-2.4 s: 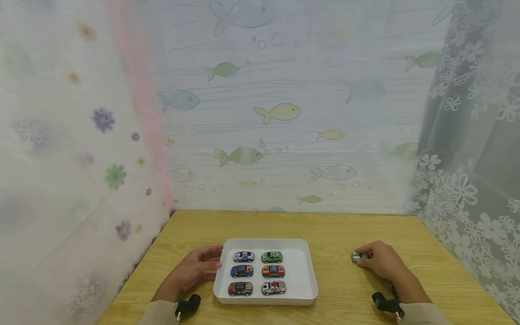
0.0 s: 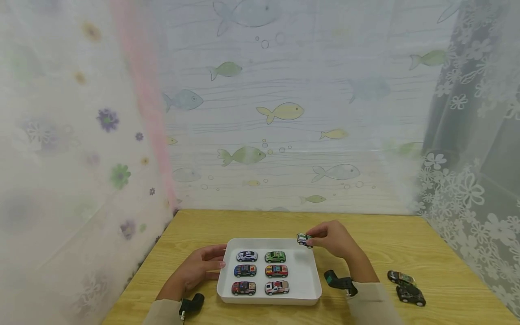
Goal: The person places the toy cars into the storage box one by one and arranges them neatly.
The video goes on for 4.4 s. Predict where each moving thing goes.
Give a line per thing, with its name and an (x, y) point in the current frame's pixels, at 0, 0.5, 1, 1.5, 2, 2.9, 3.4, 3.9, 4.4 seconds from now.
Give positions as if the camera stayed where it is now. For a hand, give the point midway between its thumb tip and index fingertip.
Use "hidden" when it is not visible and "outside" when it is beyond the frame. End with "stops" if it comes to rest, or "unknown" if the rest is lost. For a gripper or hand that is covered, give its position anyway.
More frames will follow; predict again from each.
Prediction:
white, green and blue toy car: (306, 240) (298, 248) (298, 256) stops
right hand: (304, 239) (297, 247) (296, 253) (296, 255) (297, 256) (301, 249) (323, 249) (360, 263) (388, 272)

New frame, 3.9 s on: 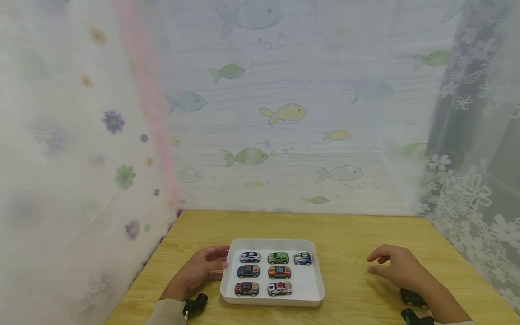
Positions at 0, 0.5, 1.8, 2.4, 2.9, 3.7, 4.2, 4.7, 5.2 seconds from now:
dark green and orange patterned toy car: (405, 280) (404, 280) (398, 278) (384, 274) (372, 272) (363, 271) (353, 263) (338, 254) (328, 254)
right hand: (364, 265) (392, 274) (389, 277) (376, 273) (365, 270) (357, 270) (349, 262) (334, 254) (325, 253)

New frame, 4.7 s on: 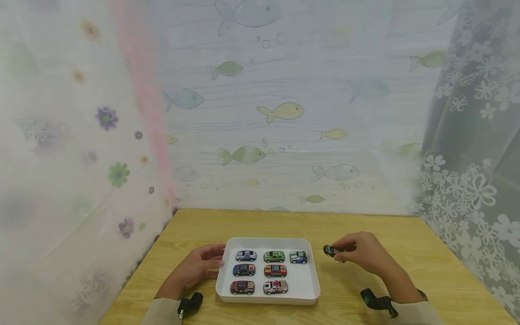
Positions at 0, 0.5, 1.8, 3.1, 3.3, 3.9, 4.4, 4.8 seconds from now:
dark green and orange patterned toy car: (334, 253) (324, 252) (300, 260) (300, 270) stops
right hand: (330, 252) (322, 252) (297, 261) (294, 265) (294, 266) (294, 267) (299, 262) (319, 255)

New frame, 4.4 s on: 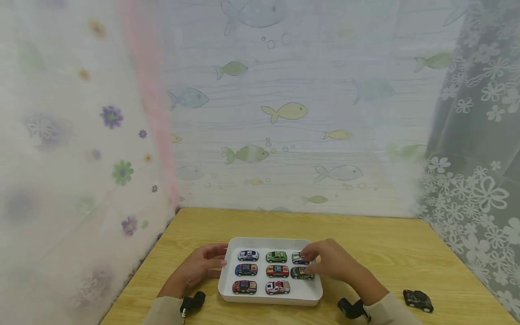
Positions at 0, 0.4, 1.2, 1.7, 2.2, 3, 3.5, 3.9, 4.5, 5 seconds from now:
black toy car: (418, 301) (418, 301) (418, 301) (418, 301) (420, 301) (410, 295) (391, 288) (384, 285) (367, 281) (363, 279)
right hand: (301, 262) (322, 256) (381, 268) (402, 282) (411, 291) (400, 289) (385, 285) (377, 282) (361, 278) (357, 276)

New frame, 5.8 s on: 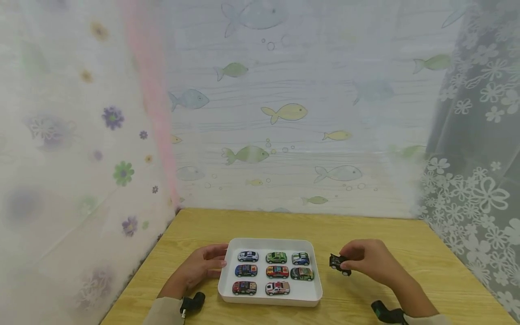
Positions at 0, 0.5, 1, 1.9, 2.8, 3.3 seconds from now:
black toy car: (340, 264) (333, 264) (324, 265) (307, 278) (304, 286) (303, 287)
right hand: (337, 260) (330, 260) (321, 261) (304, 273) (299, 281) (300, 281)

